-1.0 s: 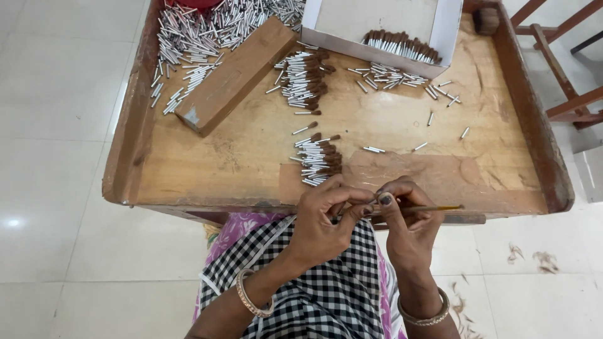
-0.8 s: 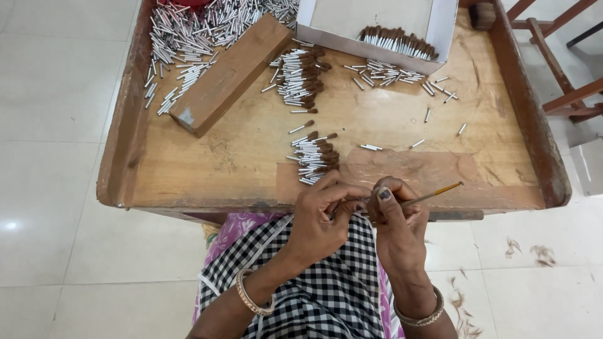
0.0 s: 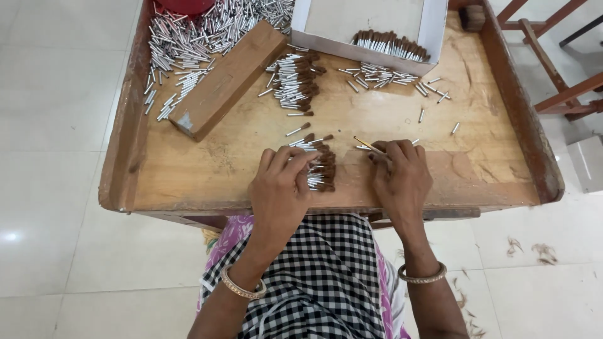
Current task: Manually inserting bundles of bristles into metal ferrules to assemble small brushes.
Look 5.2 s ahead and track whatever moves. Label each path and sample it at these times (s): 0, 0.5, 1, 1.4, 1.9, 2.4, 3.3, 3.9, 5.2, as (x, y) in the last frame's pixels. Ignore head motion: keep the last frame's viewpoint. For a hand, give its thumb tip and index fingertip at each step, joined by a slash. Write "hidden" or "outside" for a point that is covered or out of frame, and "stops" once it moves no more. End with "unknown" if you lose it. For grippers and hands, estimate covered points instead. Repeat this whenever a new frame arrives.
thin yellow-tipped stick: (373, 149) (384, 171) (378, 189) (375, 196) (377, 198) (367, 197) (376, 182) (383, 171) (309, 122)
silver ferrule with brown bristles: (363, 166) (361, 177) (338, 174) (339, 178) (334, 181) (334, 179) (348, 189) (336, 172) (325, 191)
left hand: (305, 167)/(318, 153) (355, 183)/(358, 171) (349, 178)/(347, 174) (349, 179)/(348, 176) (346, 185)/(346, 181) (335, 184)/(340, 178) (344, 194)/(352, 192) (330, 186)/(334, 171) (308, 202)/(319, 189)
right hand: (380, 159)/(376, 149) (385, 175)/(381, 161) (389, 192)/(377, 182) (382, 199)/(372, 187) (387, 202)/(375, 191) (372, 199)/(368, 190) (365, 197)/(360, 185) (363, 168)/(360, 157) (313, 125)/(303, 114)

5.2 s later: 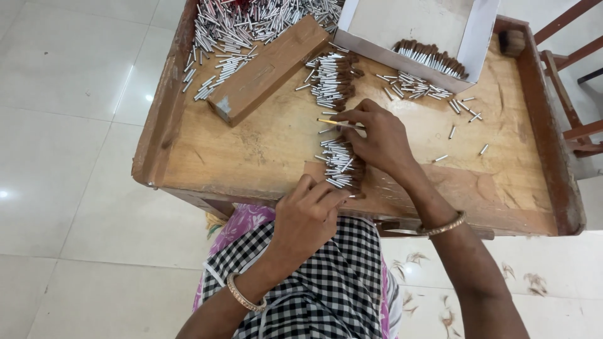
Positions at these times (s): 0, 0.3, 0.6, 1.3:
thin yellow-tipped stick: (343, 124) (365, 135) (369, 144) (360, 202)
left hand: (334, 204)/(347, 193) (337, 189)/(341, 164) (329, 192)/(310, 153) (335, 208)/(313, 166)
right hand: (347, 127)/(339, 115) (365, 147)/(363, 129) (372, 146)/(369, 135) (364, 198)/(351, 179)

